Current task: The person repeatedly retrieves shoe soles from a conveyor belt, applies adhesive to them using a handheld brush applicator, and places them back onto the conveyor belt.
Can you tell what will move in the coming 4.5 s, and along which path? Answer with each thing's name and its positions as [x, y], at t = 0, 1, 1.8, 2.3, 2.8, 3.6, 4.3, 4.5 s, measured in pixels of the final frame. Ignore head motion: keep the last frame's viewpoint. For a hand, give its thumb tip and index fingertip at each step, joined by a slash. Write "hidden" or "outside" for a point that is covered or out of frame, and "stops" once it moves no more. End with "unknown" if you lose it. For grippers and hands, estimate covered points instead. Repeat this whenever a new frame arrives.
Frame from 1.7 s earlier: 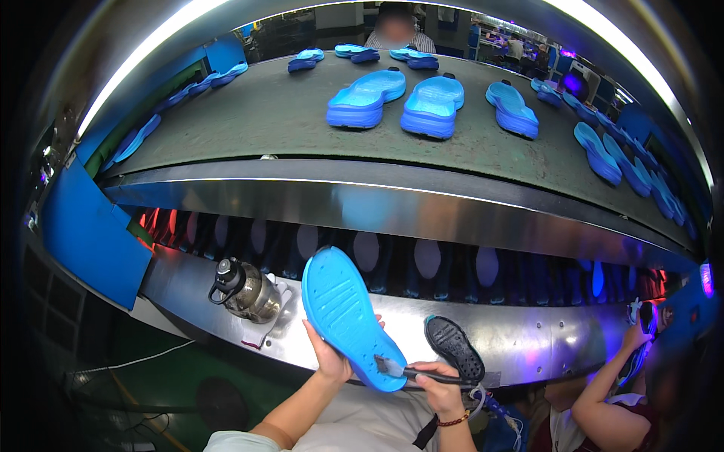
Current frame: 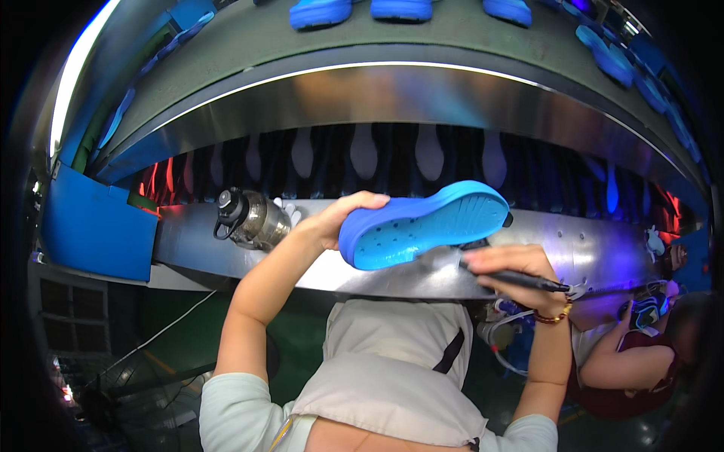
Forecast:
black-handled glue brush: [498, 272] [458, 274] [464, 302] [468, 269] [475, 275] [502, 291] [476, 267] [507, 249]
blue shoe sole: [424, 226] [390, 228] [368, 170] [429, 140] [464, 139] [450, 249] [418, 224] [383, 228]
left hand: [387, 197]/[411, 212] [343, 193]/[408, 190] [297, 149]/[393, 128] [358, 186]/[407, 164] [378, 162]/[429, 151] [428, 217]/[439, 233] [380, 209]/[408, 217] [323, 233]/[365, 229]
right hand: [481, 274]/[473, 262] [437, 281]/[431, 268] [452, 303]/[448, 286] [457, 278]/[457, 258] [455, 290]/[454, 273] [491, 295]/[481, 284] [456, 260]/[453, 253] [520, 248]/[509, 239]

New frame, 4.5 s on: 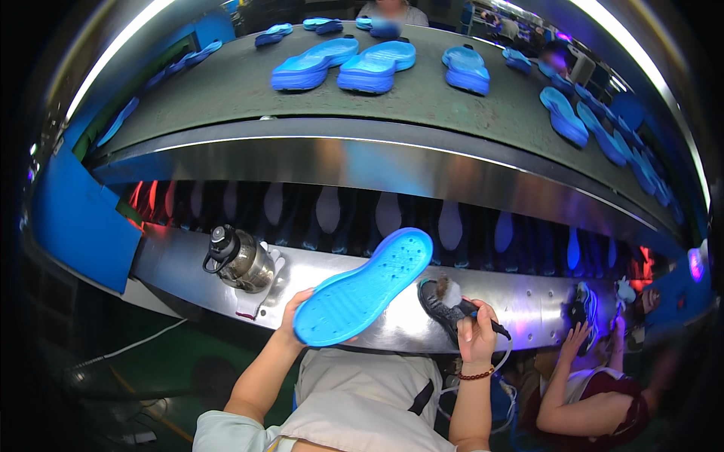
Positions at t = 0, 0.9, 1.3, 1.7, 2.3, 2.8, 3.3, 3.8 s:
black-handled glue brush: [473, 310] [455, 319] [457, 324] [452, 334] [469, 324] [468, 322] [467, 330] [460, 321]
blue shoe sole: [364, 288] [129, 108] stops
blue shoe sole: [313, 64] [313, 64] [327, 58] [368, 49] [435, 90] [344, 265] [342, 322] [400, 304]
blue shoe sole: [377, 66] [377, 66] [377, 66] [427, 67] [516, 103] stops
blue shoe sole: [466, 69] [466, 69] [466, 69] [472, 78] [554, 120] stops
left hand: [312, 287]/[348, 288] [179, 81]/[205, 74] [373, 87]/[345, 62] [409, 77]/[383, 75] [426, 101]/[411, 97] [302, 298]/[361, 287] [333, 327]/[357, 326] [369, 280]/[415, 294]
right hand: [484, 309]/[474, 301] [472, 320]/[462, 314] [460, 321]/[453, 315] [458, 330]/[451, 325] [473, 321]/[466, 315] [474, 318]/[468, 311] [462, 328]/[464, 319] [458, 325]/[459, 312]

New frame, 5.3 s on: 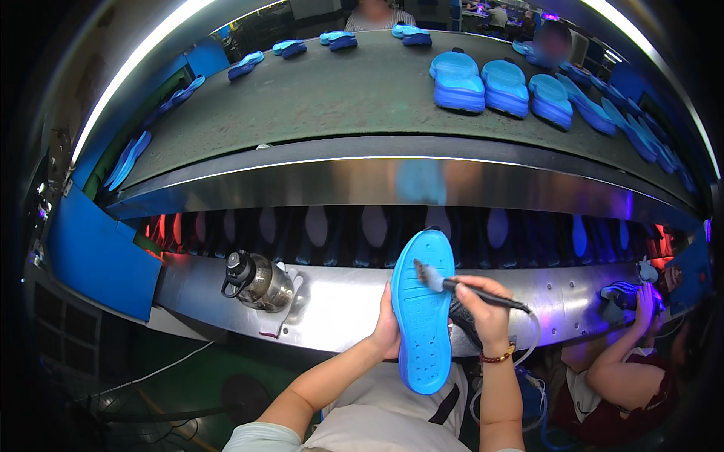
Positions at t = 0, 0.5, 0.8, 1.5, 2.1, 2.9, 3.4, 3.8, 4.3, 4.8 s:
black-handled glue brush: [469, 289] [450, 331] [450, 335] [470, 309] [467, 318] [462, 354] [456, 344] [443, 346] [463, 351] [481, 335]
blue shoe sole: [423, 311] [414, 309] [411, 305] [414, 292] [400, 283] [365, 252] [361, 242] [417, 233] [440, 311] [420, 307]
left hand: [385, 282]/[442, 292] [373, 282]/[422, 285] [369, 282]/[425, 285] [363, 276]/[423, 273] [346, 274]/[420, 269] [310, 254]/[390, 231] [298, 242]/[383, 218] [365, 281]/[405, 260] [413, 295]/[429, 308] [383, 282]/[406, 294]
right hand: [451, 300]/[447, 288] [441, 329]/[436, 316] [437, 334]/[432, 322] [453, 325]/[452, 311] [445, 332]/[443, 319] [448, 355]/[445, 342] [449, 347]/[446, 335] [439, 354]/[434, 337] [451, 365]/[442, 357] [467, 340]/[460, 330]

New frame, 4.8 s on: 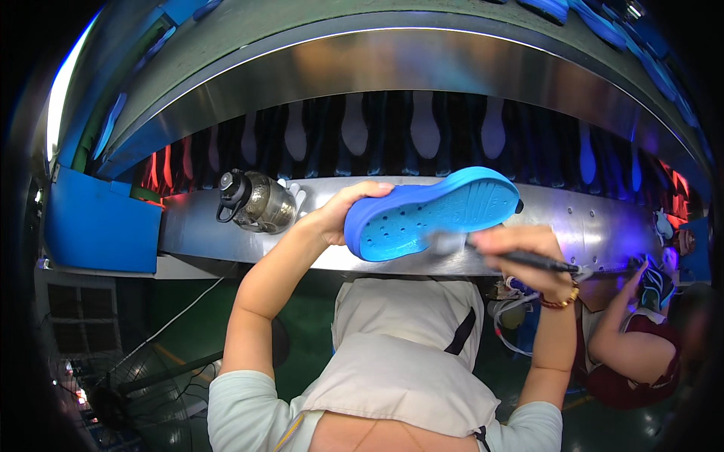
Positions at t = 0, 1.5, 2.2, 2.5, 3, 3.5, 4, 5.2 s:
black-handled glue brush: [503, 251] [447, 284] [475, 251] [475, 247] [464, 251] [474, 261] [469, 269] [484, 296]
blue shoe sole: [432, 215] [366, 193] [348, 178] [352, 157] [396, 125] [436, 131] [458, 125] [469, 226]
left hand: [388, 184]/[416, 200] [309, 182]/[379, 160] [274, 169]/[356, 131] [275, 145]/[369, 109] [348, 194]/[395, 158] [369, 197]/[429, 166] [377, 179]/[424, 148] [437, 189]/[461, 202]
right hand: [487, 257]/[479, 244] [429, 281]/[420, 266] [451, 274]/[446, 258] [462, 265]/[460, 249] [452, 259]/[455, 240] [457, 269]/[461, 250] [457, 272]/[465, 255] [473, 296]/[462, 285]

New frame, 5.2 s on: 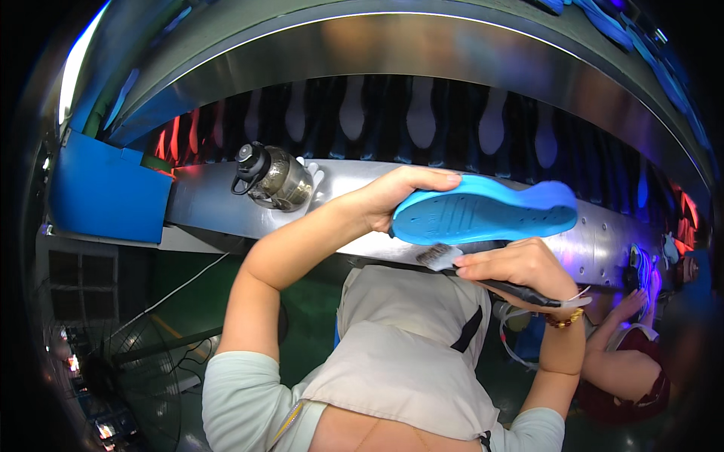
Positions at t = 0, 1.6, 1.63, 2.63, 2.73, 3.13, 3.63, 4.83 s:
black-handled glue brush: [492, 279] [467, 237] [474, 231] hidden hidden hidden hidden [520, 216]
blue shoe sole: [483, 210] [434, 193] [430, 193] [140, 77] stops
blue shoe sole: outside outside outside outside outside outside [133, 46] [96, 136]
left hand: [456, 172]/[476, 188] [392, 181]/[419, 187] [387, 185]/[415, 191] [123, 144]/[133, 106] [129, 101]/[138, 69] outside [208, 46]/[193, 54] [121, 115]/[121, 114]
right hand: [481, 278]/[472, 267] [465, 229]/[454, 229] [479, 224]/[463, 227] [540, 221]/[528, 220] [531, 217]/[520, 216] [536, 223]/[526, 221] [545, 231]/[536, 228] [532, 225]/[527, 220]

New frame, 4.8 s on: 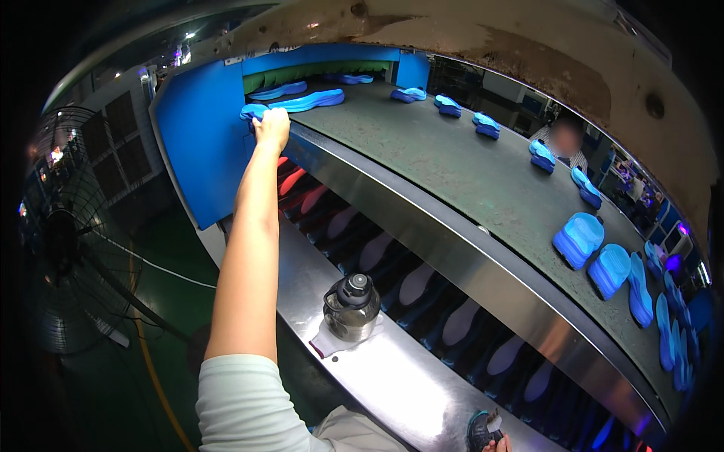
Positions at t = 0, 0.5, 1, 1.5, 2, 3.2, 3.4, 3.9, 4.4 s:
black-handled glue brush: [496, 429] [500, 431] [512, 444] [515, 451] [522, 426] [520, 433] [521, 441] outside outside
blue shoe sole: [258, 113] [283, 107] [415, 158] [400, 348] [476, 427] [477, 413] [482, 395] [480, 368] [485, 360]
left hand: [281, 119]/[281, 117] [307, 119]/[300, 114] [402, 155]/[391, 153] [376, 372]/[427, 366] [466, 390]/[503, 422] [471, 376]/[501, 401] [467, 368]/[510, 391] [450, 349]/[513, 366] [456, 340]/[517, 358]
right hand: [501, 439]/[499, 434] [507, 440]/[502, 436] [519, 444]/[519, 435] [513, 451]/[519, 443] [524, 426]/[525, 417] [508, 437]/[510, 426] [509, 444]/[515, 434] outside outside

